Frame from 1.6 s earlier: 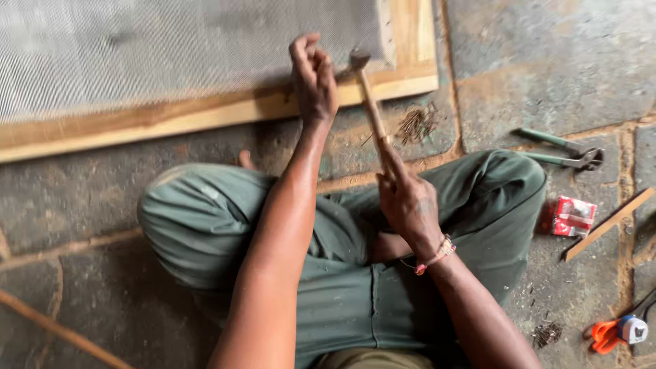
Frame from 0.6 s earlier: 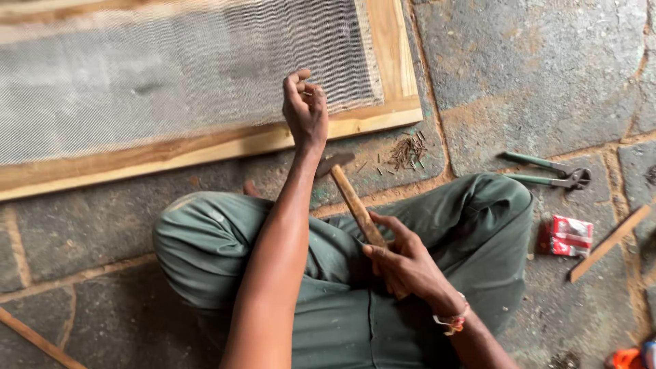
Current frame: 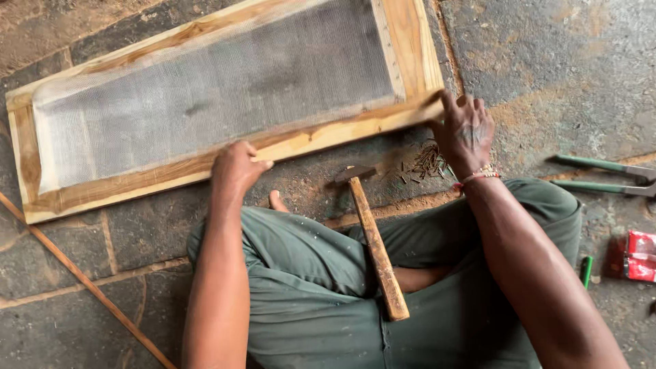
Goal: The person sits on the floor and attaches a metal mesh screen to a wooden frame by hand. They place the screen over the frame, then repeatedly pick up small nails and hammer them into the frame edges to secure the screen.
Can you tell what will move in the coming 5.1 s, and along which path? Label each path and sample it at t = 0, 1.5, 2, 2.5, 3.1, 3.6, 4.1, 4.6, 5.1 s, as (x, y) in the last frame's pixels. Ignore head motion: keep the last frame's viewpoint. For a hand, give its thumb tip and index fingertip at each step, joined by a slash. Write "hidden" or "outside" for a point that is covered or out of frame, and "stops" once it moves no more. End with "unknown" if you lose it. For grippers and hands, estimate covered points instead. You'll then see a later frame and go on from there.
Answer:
wooden frame with mesh screen: (220, 103) (224, 75) (240, 70) (239, 70) (246, 71) (250, 74) (273, 59) (265, 70) (265, 70)
right hand: (430, 122)/(441, 97) (466, 90)/(484, 86) (486, 70)/(503, 65) (485, 59)/(518, 32) (479, 50)/(519, 29) (494, 44)/(528, 25) (495, 49)/(529, 27) (505, 45)/(536, 27) (508, 44)/(540, 27)

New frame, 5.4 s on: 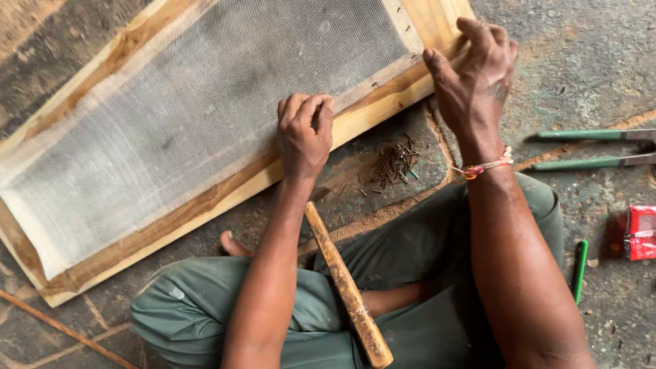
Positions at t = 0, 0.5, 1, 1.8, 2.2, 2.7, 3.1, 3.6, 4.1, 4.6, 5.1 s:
wooden-handled hammer: (341, 275) (341, 275) (374, 258) (353, 158) (350, 154) (357, 135) (341, 156) (344, 151) (334, 149) (410, 147) (480, 137)
left hand: (328, 103)/(325, 98) (328, 110)/(325, 106) (331, 107)/(327, 108) (330, 107)/(325, 109) (331, 107)/(326, 105) (308, 107)/(312, 90) (302, 111)/(303, 84) (295, 109)/(288, 86) (291, 109)/(285, 86) (329, 117)/(335, 109) (369, 154)/(373, 159)
right hand: (434, 58)/(462, 28) (385, 193)/(386, 189) (360, 263)/(369, 248) (361, 205)/(368, 167) (362, 197)/(365, 163) (361, 194)/(364, 161) (360, 194)/(362, 163) (361, 193)/(365, 157) (354, 195)/(349, 164) (404, 178)/(422, 146) (473, 149)/(487, 117)

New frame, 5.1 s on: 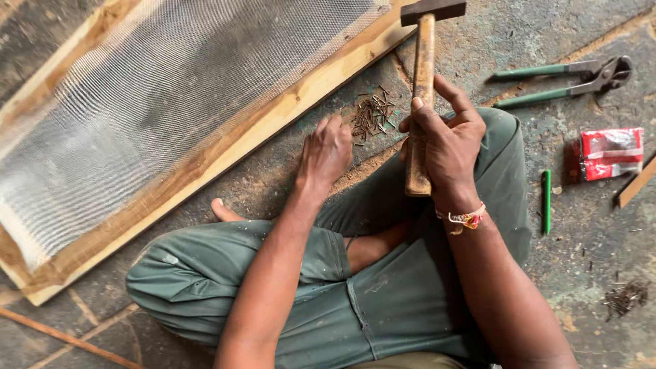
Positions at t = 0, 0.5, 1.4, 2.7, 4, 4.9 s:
wooden-handled hammer: (423, 90) (434, 86) (399, 86) (366, 75) (360, 56) (346, 50)
left hand: (335, 132)/(340, 137) (333, 100)/(336, 99) (336, 33)/(334, 13) (311, 38)/(299, 13) (292, 30)/(289, 10) (284, 35)/(279, 17)
right hand: (418, 101)/(429, 74) (429, 100)/(441, 72) (392, 118)/(410, 79) (369, 117)/(375, 85) (358, 113)/(362, 86) (345, 118)/(345, 99)

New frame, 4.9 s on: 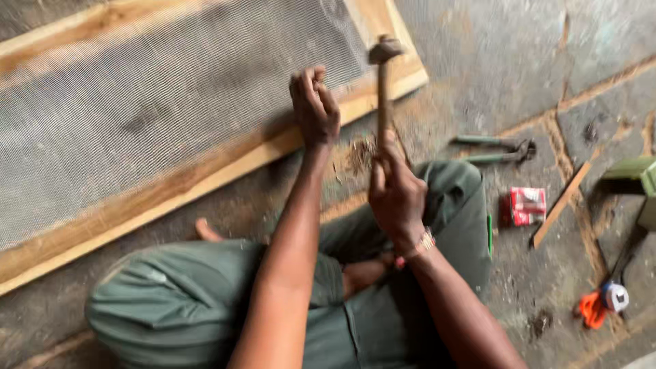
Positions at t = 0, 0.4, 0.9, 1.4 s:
wooden-handled hammer: (384, 113) (403, 154) (449, 151) (476, 155)
left hand: (319, 94)/(317, 80) (315, 107)/(311, 77) (358, 130)/(361, 119) (380, 152)/(377, 148)
right hand: (373, 165)/(378, 149) (393, 174)/(407, 152) (444, 163)/(454, 146) (480, 155)/(480, 144)

